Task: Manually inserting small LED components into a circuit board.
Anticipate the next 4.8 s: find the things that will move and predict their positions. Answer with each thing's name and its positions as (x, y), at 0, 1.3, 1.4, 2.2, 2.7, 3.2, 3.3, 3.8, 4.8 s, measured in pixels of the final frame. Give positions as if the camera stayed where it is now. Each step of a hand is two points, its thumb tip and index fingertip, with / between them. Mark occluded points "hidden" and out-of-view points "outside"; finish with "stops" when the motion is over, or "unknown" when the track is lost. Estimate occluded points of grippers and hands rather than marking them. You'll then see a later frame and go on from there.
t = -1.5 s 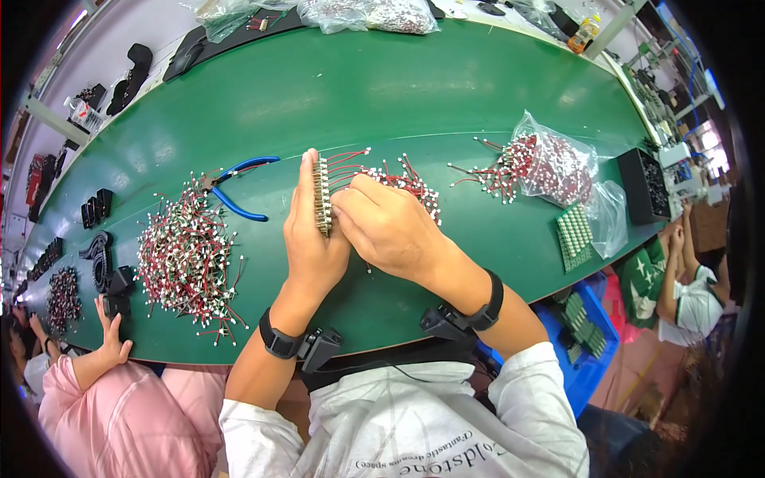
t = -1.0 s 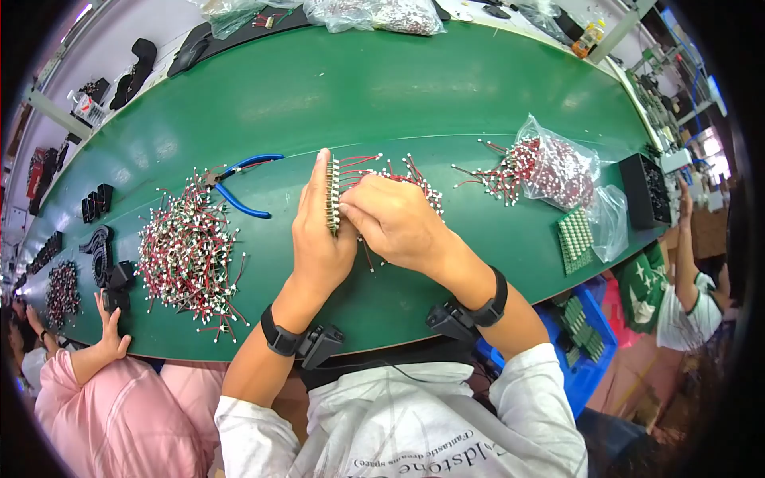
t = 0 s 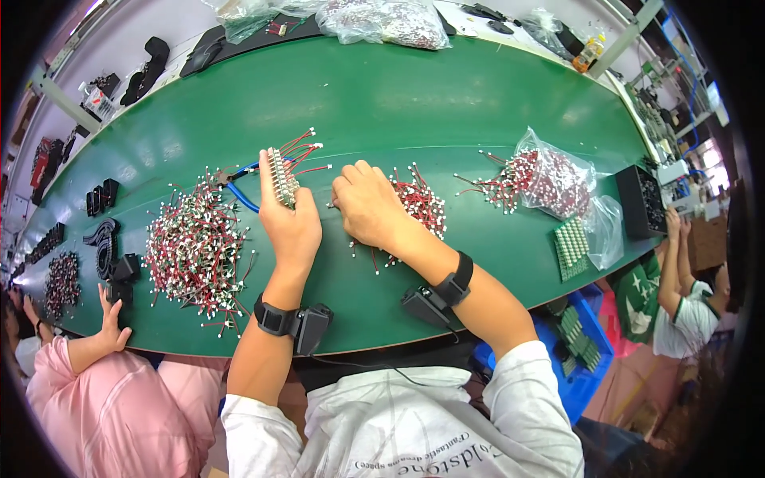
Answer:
green circuit board panel with white sockets: (281, 177) (329, 196) (329, 196) (331, 195) (328, 194) (329, 195) (334, 196) (328, 194) (319, 191)
left hand: (297, 187)/(262, 150) (353, 205)/(314, 159) (353, 205)/(314, 159) (353, 203)/(316, 157) (349, 203)/(313, 154) (356, 202)/(315, 153) (359, 202)/(322, 151) (346, 202)/(319, 153) (350, 193)/(298, 154)
right hand: (343, 199)/(342, 194) (351, 213)/(348, 207) (351, 213)/(348, 207) (351, 219)/(349, 209) (351, 220)/(349, 211) (349, 221)/(350, 214) (351, 221)/(351, 214) (346, 213)/(347, 209) (340, 212)/(343, 206)

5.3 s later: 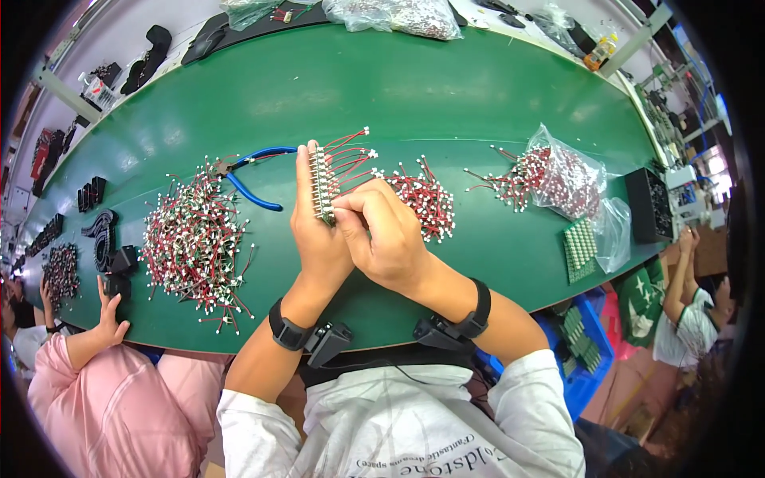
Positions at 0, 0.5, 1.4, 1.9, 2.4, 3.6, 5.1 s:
green circuit board panel with white sockets: (323, 184) (322, 184) (286, 170) (286, 169) (312, 182) (356, 204) (325, 194)
red-black wire with white connectors: (342, 207) (345, 211) (327, 189) (327, 184) (311, 189) (357, 229) hidden
red-black wire with white connectors: hidden hidden hidden hidden (377, 200) hidden (388, 178)
left hand: (361, 187)/(299, 143) (358, 192)/(297, 142) (310, 179)/(271, 133) (302, 177)/(262, 133) (321, 185)/(293, 141) (367, 217)/(353, 161) (335, 195)/(317, 156)
right hand: (341, 210)/(345, 203) (344, 214)/(347, 206) (362, 213)/(364, 201) (360, 243)/(365, 236) (383, 201)/(374, 196) (382, 187)/(381, 174) (395, 181)/(378, 160)

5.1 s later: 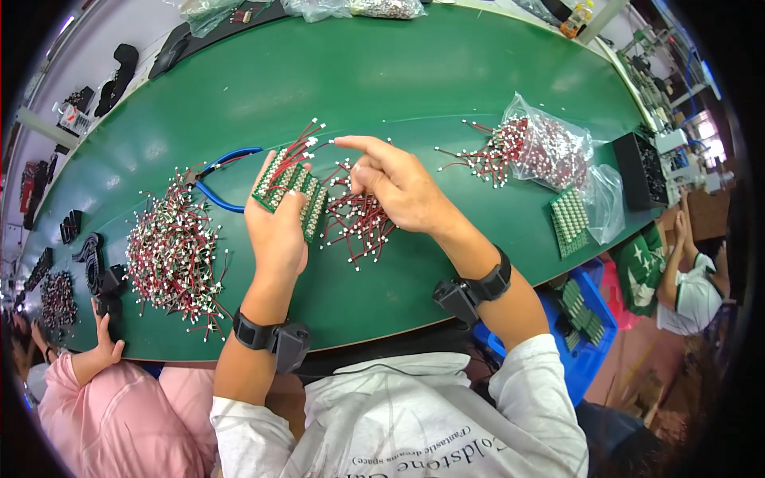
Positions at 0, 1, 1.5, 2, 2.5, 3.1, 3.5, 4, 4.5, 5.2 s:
green circuit board panel with white sockets: (290, 191) (315, 194) (319, 195) (315, 192) stops
left hand: (300, 191)/(279, 153) (328, 205)/(305, 153) (330, 207)/(311, 156) (329, 204)/(310, 153) (328, 205)/(309, 152) (329, 201)/(309, 151) (330, 203)/(308, 150) (329, 202)/(307, 151) (328, 201)/(306, 152) (325, 207)/(310, 153)
right hand: (357, 169)/(338, 149) (339, 180)/(339, 176) (340, 183)/(347, 182) (339, 178)/(342, 171) (338, 184)/(337, 174) (340, 182)/(339, 173) (344, 187)/(337, 178) (340, 179)/(334, 172) (344, 184)/(335, 176) (341, 177)/(334, 174)

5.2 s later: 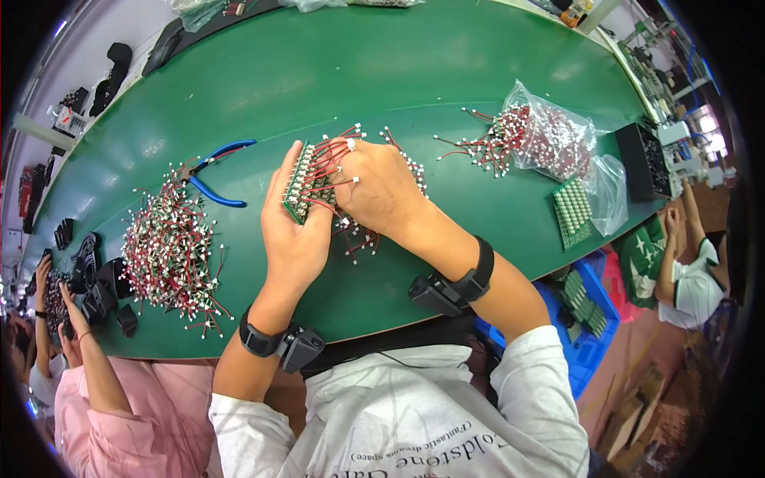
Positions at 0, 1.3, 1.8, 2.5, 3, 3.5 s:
green circuit board panel with white sockets: (307, 184) (262, 176) (274, 179) (278, 181) (284, 183) (297, 183)
red-black wire with white connectors: hidden (332, 148) (327, 163) (330, 168) (323, 168) hidden
left hand: (320, 199)/(303, 144) (269, 172)/(239, 140) (286, 178)/(254, 141) (292, 181)/(260, 142) (298, 182)/(264, 141) (317, 192)/(285, 140)
right hand: (336, 168)/(329, 165) (341, 146)/(337, 143) (344, 165)/(339, 160) (342, 169)/(339, 168) (329, 169)/(329, 172) (319, 169)/(323, 164)

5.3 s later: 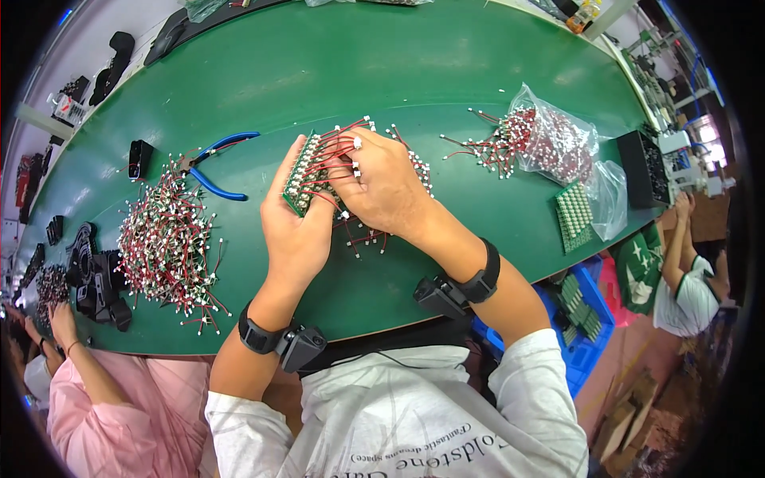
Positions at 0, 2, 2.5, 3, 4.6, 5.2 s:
green circuit board panel with white sockets: (307, 176) (288, 170) (286, 170) (291, 166) (271, 174) (281, 176)
red-black wire with white connectors: hidden (301, 211) (300, 210) (298, 200) hidden (277, 200)
red-black wire with white connectors: hidden hidden hidden hidden (352, 142) (310, 183)
left hand: (325, 188)/(305, 136) (303, 183)/(285, 133) (303, 184)/(291, 134) (302, 176)/(292, 132) (280, 182)/(263, 146) (302, 187)/(282, 144)
right hand: (332, 166)/(329, 157) (314, 156)/(310, 141) (313, 152)/(314, 146) (323, 143)/(321, 138) (356, 126)/(343, 130) (318, 182)/(316, 179)

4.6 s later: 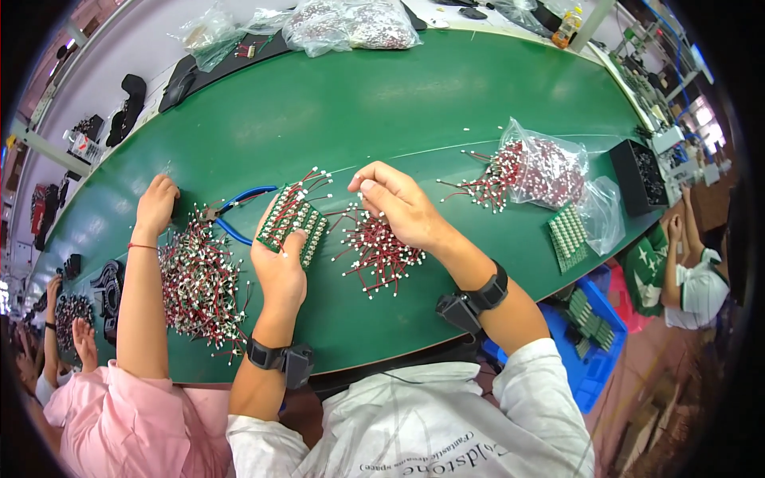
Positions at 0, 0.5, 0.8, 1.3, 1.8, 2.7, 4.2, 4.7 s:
green circuit board panel with white sockets: (293, 225) (302, 227) (311, 229) (314, 230) (316, 230) (313, 231) (306, 229) (306, 232)
red-black wire with white connectors: hidden (299, 248) (310, 253) (329, 255) (340, 261) (335, 266) (320, 259) (329, 266)
red-black wire with white connectors: (361, 197) (327, 234) (337, 228) (337, 226) hidden hidden hidden hidden
left hand: (301, 231)/(284, 200) (321, 237)/(300, 199) (328, 237)/(308, 197) (330, 237)/(309, 197) (327, 243)/(309, 199) (325, 244)/(311, 201) (326, 235)/(298, 199) (327, 237)/(295, 200)
right hand: (363, 183)/(352, 187) (334, 234)/(332, 230) (336, 226)/(333, 220) (334, 225)/(333, 218) (340, 228)/(337, 224) (336, 228)/(334, 219) (334, 228)/(332, 219) (330, 232)/(329, 223)

